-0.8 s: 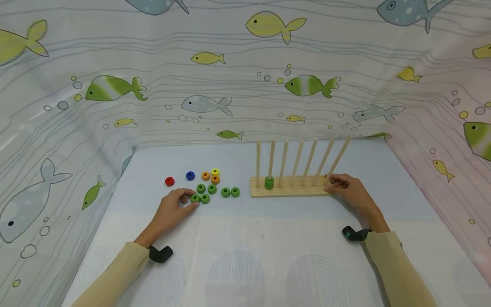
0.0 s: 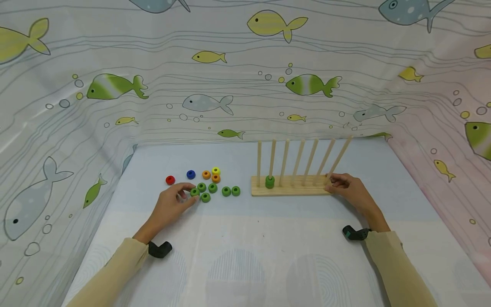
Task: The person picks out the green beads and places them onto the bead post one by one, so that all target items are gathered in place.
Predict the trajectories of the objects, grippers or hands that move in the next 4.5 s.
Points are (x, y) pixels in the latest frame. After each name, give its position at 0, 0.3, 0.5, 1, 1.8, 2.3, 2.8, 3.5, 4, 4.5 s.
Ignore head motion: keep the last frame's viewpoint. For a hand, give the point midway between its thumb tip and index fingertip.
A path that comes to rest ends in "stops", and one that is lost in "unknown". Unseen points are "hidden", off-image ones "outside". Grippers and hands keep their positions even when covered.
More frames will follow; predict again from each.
green wooden bead: (195, 193) (196, 191) (197, 189) (202, 186) (208, 183) (213, 181) (217, 178) (220, 175) (222, 172) (227, 166)
left hand: (191, 194) (192, 192) (193, 191) (198, 189) (205, 185) (209, 182) (213, 179) (216, 177) (218, 173) (224, 168)

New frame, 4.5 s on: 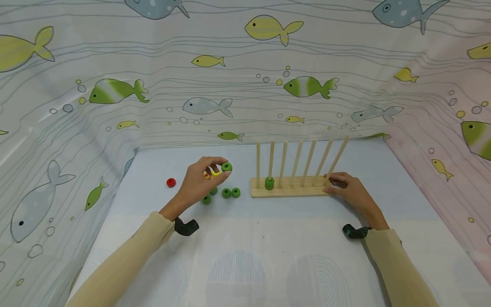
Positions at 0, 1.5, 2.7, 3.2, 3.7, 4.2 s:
green wooden bead: (226, 167) (235, 156) (244, 142) (252, 138) (260, 137) (269, 138)
left hand: (223, 169) (232, 157) (241, 143) (249, 138) (257, 137) (266, 137)

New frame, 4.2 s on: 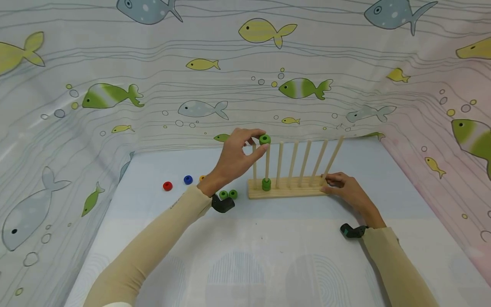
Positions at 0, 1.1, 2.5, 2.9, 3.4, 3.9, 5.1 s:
green wooden bead: (265, 140) (266, 178) stops
left hand: (262, 140) (263, 144) (225, 174) (214, 181) (201, 192) (198, 201) (199, 203)

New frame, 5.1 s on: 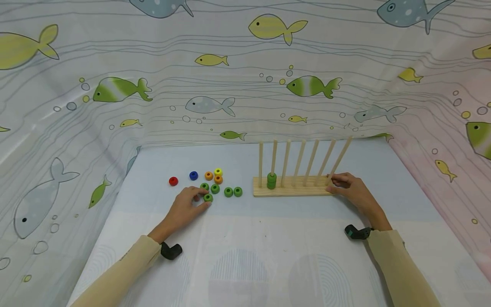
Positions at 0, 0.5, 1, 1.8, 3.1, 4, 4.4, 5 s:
green wooden bead: (208, 198) (208, 197) (207, 196) (209, 193) (213, 186) (217, 179) (219, 174) (222, 170)
left hand: (204, 200) (204, 199) (204, 197) (204, 195) (209, 187) (213, 180) (215, 175) (219, 171)

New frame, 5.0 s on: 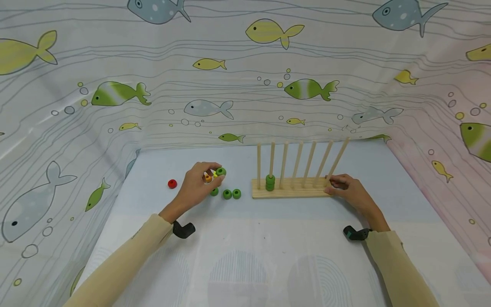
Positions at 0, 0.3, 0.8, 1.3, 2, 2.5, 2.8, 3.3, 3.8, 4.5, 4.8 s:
green wooden bead: (221, 172) (223, 171) (227, 167) (232, 162) (237, 158) (241, 153) (243, 150) (248, 144) (259, 140) (274, 140) (275, 140)
left hand: (217, 173) (219, 172) (224, 168) (230, 163) (232, 158) (237, 153) (239, 150) (243, 144) (255, 140) (270, 140) (272, 140)

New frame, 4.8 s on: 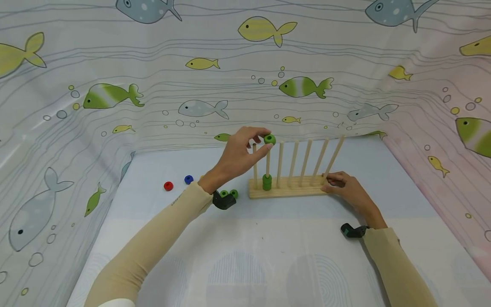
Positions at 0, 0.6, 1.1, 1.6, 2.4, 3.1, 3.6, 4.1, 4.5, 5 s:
green wooden bead: (270, 140) (269, 140) (269, 142) (267, 174) stops
left hand: (266, 140) (265, 140) (267, 141) (257, 142) (241, 152) (228, 162) (220, 170) (211, 178) (201, 185) (195, 190)

